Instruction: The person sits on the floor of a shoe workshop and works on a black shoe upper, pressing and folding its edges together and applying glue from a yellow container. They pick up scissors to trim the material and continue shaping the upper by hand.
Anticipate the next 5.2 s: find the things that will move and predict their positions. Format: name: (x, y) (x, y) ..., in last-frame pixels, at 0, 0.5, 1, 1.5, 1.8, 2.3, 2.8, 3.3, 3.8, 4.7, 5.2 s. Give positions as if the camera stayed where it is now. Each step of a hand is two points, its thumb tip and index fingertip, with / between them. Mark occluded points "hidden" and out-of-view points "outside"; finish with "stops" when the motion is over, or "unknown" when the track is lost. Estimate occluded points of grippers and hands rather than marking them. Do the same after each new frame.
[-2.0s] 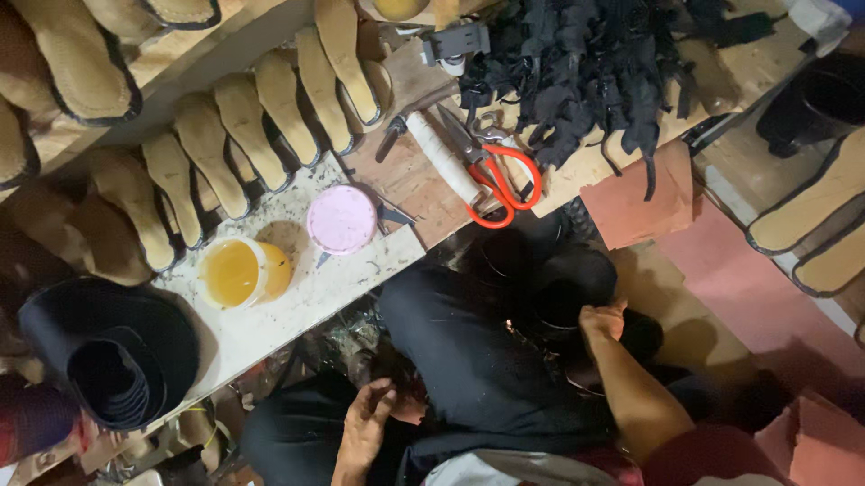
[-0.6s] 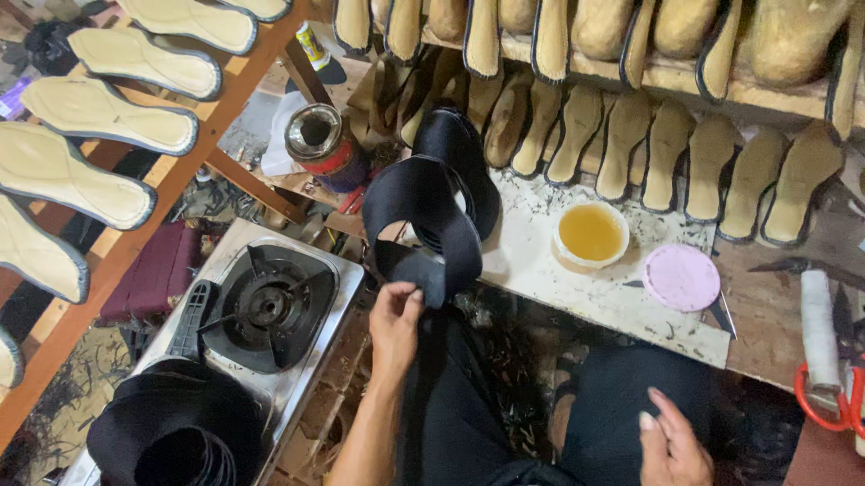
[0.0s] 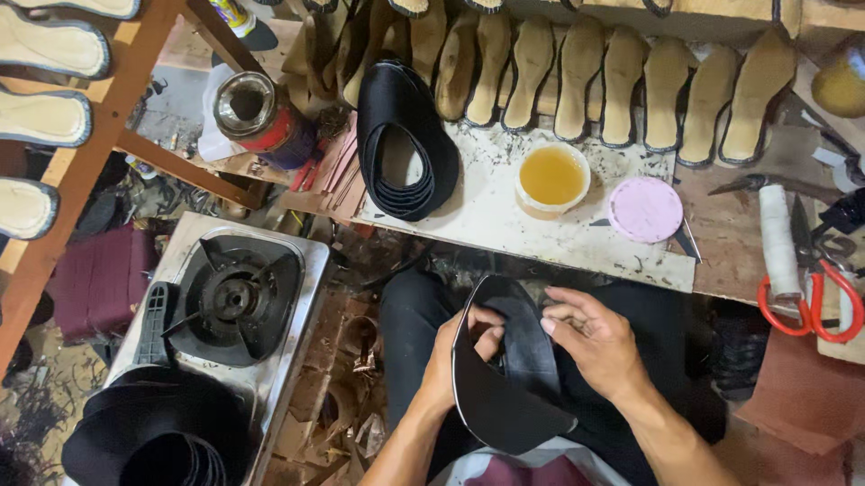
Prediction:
black shoe upper: (507, 367) (453, 382) (453, 376) (438, 364) (424, 346) (428, 318) (439, 315) (448, 310) (465, 311) (429, 327) (466, 346)
left hand: (499, 331)/(496, 328) (527, 338)/(496, 352) (509, 345)/(500, 332) (480, 332)/(481, 299) (467, 328)/(469, 298) (475, 314)/(482, 283) (488, 316)/(496, 283) (490, 327)/(501, 290) (472, 321)/(484, 279) (474, 299)/(465, 259) (486, 293)/(494, 263)
right hand: (546, 325)/(550, 293) (546, 332)/(545, 301) (543, 336)/(541, 302) (544, 236)/(557, 196) (546, 226)/(554, 182) (557, 246)/(562, 232) (557, 299)/(515, 290) (563, 322)/(517, 310) (561, 334)/(512, 327) (533, 313)/(512, 281) (543, 341)/(511, 323)

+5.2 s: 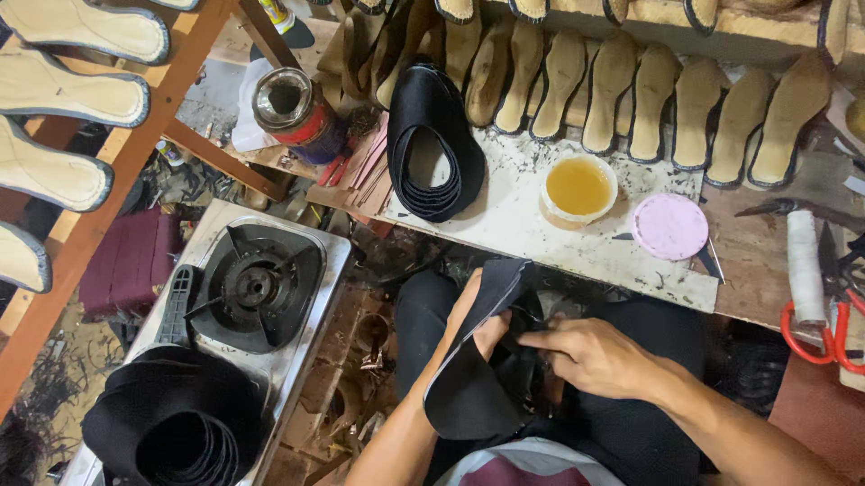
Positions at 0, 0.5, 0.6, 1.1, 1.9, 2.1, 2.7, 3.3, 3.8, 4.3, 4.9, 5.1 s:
black shoe upper: (480, 354) (504, 356) (507, 350) (489, 343) (527, 368) (521, 381) (494, 286) (443, 370) (445, 337) (450, 356) (483, 353) (483, 370)
left hand: (503, 302)/(513, 273) (515, 312)/(513, 271) (510, 311)/(513, 272) (487, 299)/(486, 257) (507, 316)/(491, 284) (512, 322)/(493, 299) (516, 318)/(510, 285) (452, 312)/(457, 297) (490, 300)/(500, 292) (499, 308)/(519, 298) (495, 300)/(513, 291) (495, 292)/(522, 284)
right hand: (557, 355)/(526, 334) (555, 350)/(520, 319) (554, 357)/(516, 326) (547, 361)/(520, 324) (521, 336)/(529, 275) (524, 326)/(536, 271) (535, 324)/(531, 259) (571, 237)/(583, 198) (545, 328)/(532, 293) (549, 316)/(526, 292) (561, 337)/(534, 324) (558, 336)/(526, 321)

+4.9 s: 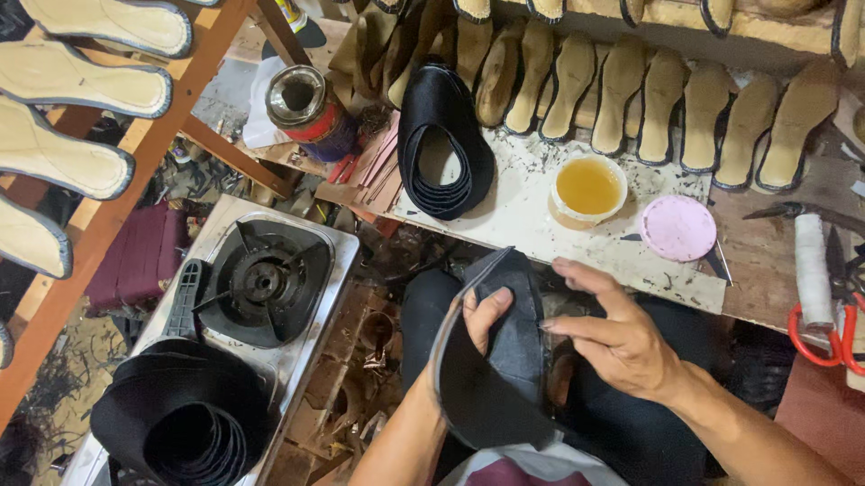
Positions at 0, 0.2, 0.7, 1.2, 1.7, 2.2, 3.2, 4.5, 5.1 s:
black shoe upper: (493, 351) (494, 367) (498, 341) (441, 361) (491, 373) (504, 354) (487, 348) (498, 342) (494, 324)
left hand: (506, 298)/(524, 289) (507, 289)/(534, 282) (478, 281)/(490, 277) (474, 288)/(485, 291) (500, 274)/(525, 269) (488, 277)/(497, 278) (494, 264)/(506, 261) (516, 299)/(511, 314) (505, 282)/(505, 314)
right hand: (573, 335)/(546, 322) (569, 334)/(538, 319) (578, 329)/(549, 318) (580, 236)/(594, 204) (557, 336)/(531, 308) (557, 332)/(539, 298) (562, 311)/(536, 297) (579, 322)/(544, 307) (559, 322)/(554, 272)

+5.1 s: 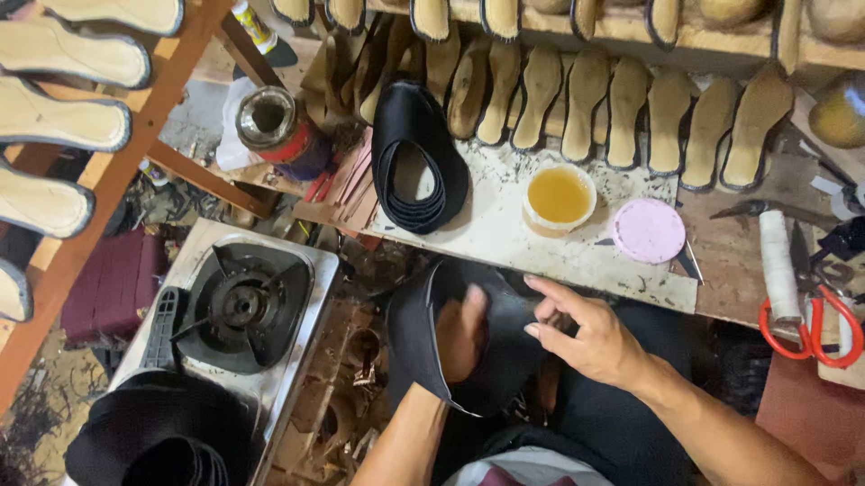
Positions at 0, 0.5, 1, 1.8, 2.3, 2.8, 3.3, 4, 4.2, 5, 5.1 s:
black shoe upper: (473, 337) (452, 333) (469, 341) (458, 344) (440, 339) (444, 336) (457, 353) (447, 337) (454, 345) (480, 357) (471, 350)
left hand: (481, 294)/(483, 327) (480, 314)/(487, 325) (499, 327)/(517, 332) (498, 341)/(517, 331) (483, 335)/(502, 329) (486, 321)/(503, 318) (500, 353)/(520, 341) (455, 294)/(453, 296) (443, 300)/(451, 293) (491, 308)/(507, 290) (484, 302)/(499, 286)
right hand: (536, 332)/(528, 282) (553, 244)/(560, 207) (550, 335)/(517, 315) (551, 352)/(533, 327) (552, 346)/(531, 341) (555, 351)/(536, 354) (560, 336)/(539, 343) (560, 244)/(566, 203) (554, 240)/(562, 202) (546, 314)/(515, 304) (548, 325)/(518, 322)

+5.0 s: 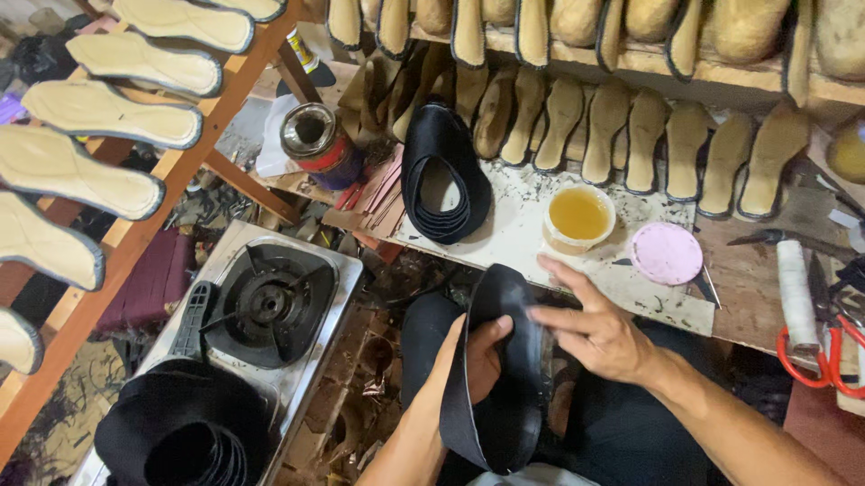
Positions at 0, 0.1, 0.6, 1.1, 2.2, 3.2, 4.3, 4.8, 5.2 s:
black shoe upper: (493, 369) (485, 362) (495, 354) (491, 359) (491, 349) outside outside hidden hidden
left hand: (506, 321)/(522, 305) (500, 315)/(515, 301) (495, 301)/(513, 313) (513, 329)/(499, 354) (486, 304)/(496, 305) (502, 407)/(500, 396) (517, 438)/(516, 424) (511, 351)/(502, 323) (472, 288)/(453, 249)
right hand: (560, 332)/(530, 319) (561, 343)/(532, 337) (540, 358)/(537, 308) (555, 344)/(528, 321) (575, 394)/(556, 380) outside outside outside (726, 411)/(757, 404)

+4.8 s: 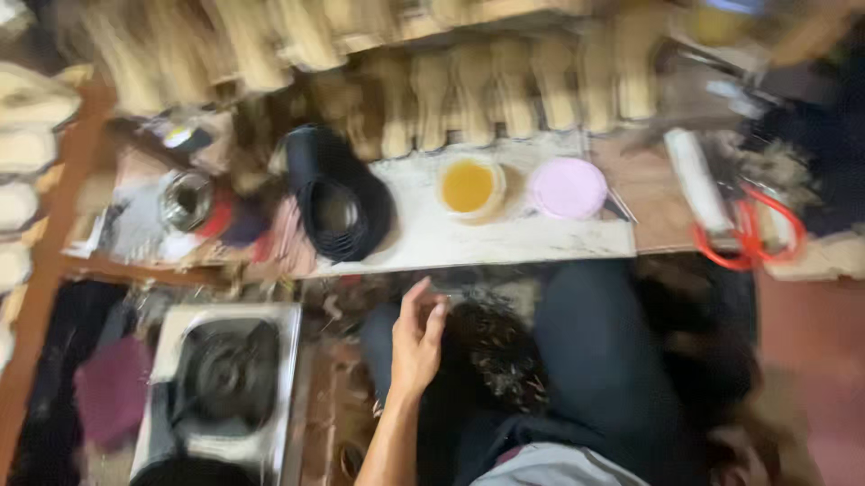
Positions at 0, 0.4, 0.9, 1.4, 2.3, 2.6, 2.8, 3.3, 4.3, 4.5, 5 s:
black shoe upper: (338, 193) (338, 193) (324, 273) (436, 355) (440, 371) (480, 344) (470, 333) (452, 326) (481, 339) (479, 346) (479, 352)
orange-handled scissors: (743, 219) (743, 219) (743, 219) (743, 219) (743, 219) (711, 196) (714, 193) (734, 259) (568, 340) stops
left hand: (441, 309)/(429, 286) (381, 263)/(349, 232) (377, 278)/(374, 270) (468, 308)/(464, 301) (450, 333)/(438, 313) (470, 312)/(461, 291) (469, 301)/(460, 279) (460, 293)/(447, 264) (483, 312)/(477, 277) stops
right hand: (703, 409)/(741, 396) (676, 291)/(706, 273) (585, 275)/(595, 242) (500, 295)/(495, 262) (671, 226)/(687, 200) (707, 213)/(725, 174) (710, 223)/(742, 165) (697, 293)/(740, 246) (574, 367)/(580, 290) (571, 373)/(578, 293) (569, 372)/(574, 289)

